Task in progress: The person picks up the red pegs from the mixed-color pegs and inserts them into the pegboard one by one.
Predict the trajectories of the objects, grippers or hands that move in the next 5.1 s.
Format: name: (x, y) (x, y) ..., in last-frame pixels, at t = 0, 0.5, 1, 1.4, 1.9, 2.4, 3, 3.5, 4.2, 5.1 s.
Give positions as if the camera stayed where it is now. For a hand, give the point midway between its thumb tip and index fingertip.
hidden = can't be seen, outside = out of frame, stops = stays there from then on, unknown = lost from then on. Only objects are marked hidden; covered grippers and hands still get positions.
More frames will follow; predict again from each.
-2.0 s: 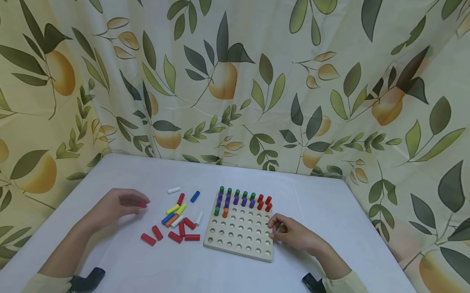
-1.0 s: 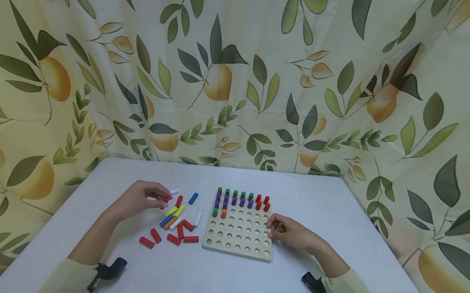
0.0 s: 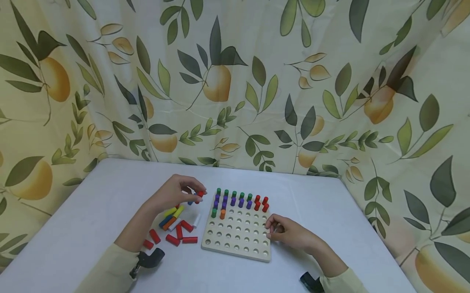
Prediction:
red peg: (200, 195) (214, 196) (225, 196) (232, 199) (234, 202) (234, 204) stops
left hand: (212, 195) (226, 196) (237, 196) (242, 198) (245, 200) (245, 202) stops

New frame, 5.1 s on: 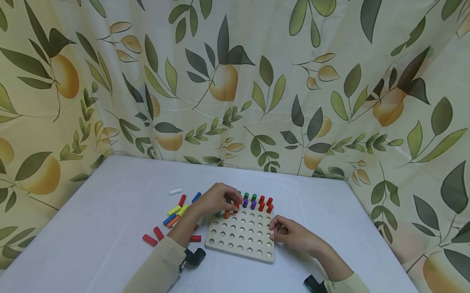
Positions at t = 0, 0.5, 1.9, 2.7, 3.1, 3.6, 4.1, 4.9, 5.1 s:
red peg: (182, 200) (182, 200) (182, 200) (182, 200) (181, 199) (181, 199) (179, 200) (180, 192) (181, 189)
left hand: (248, 205) (248, 203) (214, 196) (193, 198) (190, 194) (191, 198) (190, 200) (191, 193) (191, 192)

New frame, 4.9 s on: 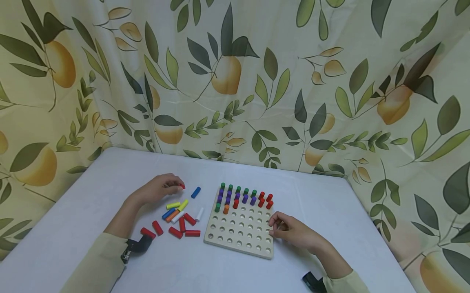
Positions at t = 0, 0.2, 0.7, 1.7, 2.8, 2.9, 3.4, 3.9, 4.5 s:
red peg: (180, 187) (180, 184) (183, 184) (193, 184) (220, 187) (223, 188) (232, 191) (238, 194) (243, 195)
left hand: (191, 188) (191, 187) (193, 187) (203, 188) (230, 190) (233, 190) (242, 194) (247, 196) (252, 197)

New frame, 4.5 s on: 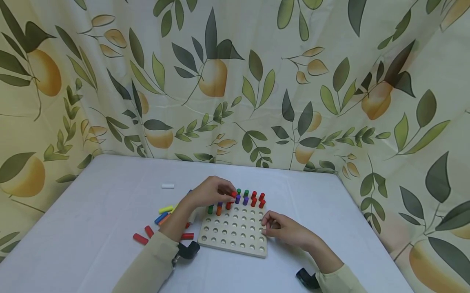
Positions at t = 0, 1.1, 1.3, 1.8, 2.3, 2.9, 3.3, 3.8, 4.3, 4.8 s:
red peg: (234, 195) (240, 200) (239, 200) (238, 202) (238, 203) (238, 203) (238, 205) stops

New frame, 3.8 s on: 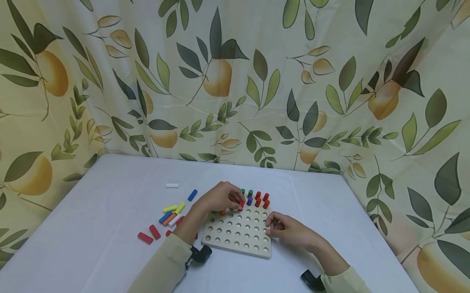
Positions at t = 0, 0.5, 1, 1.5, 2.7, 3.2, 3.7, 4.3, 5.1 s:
left hand: (251, 205) (251, 204) (246, 201) (231, 197) (183, 207) (158, 217) (151, 223) (156, 228) (156, 229)

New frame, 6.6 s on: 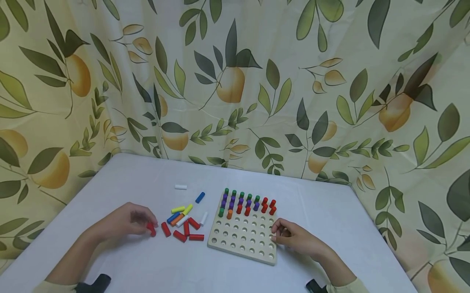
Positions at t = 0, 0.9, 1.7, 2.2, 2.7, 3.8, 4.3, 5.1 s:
red peg: (151, 229) (155, 227) (166, 215) (187, 206) (206, 204) (234, 199) (246, 200) (257, 204)
left hand: (162, 228) (166, 228) (177, 215) (198, 209) (217, 207) (244, 201) (256, 203) (268, 206)

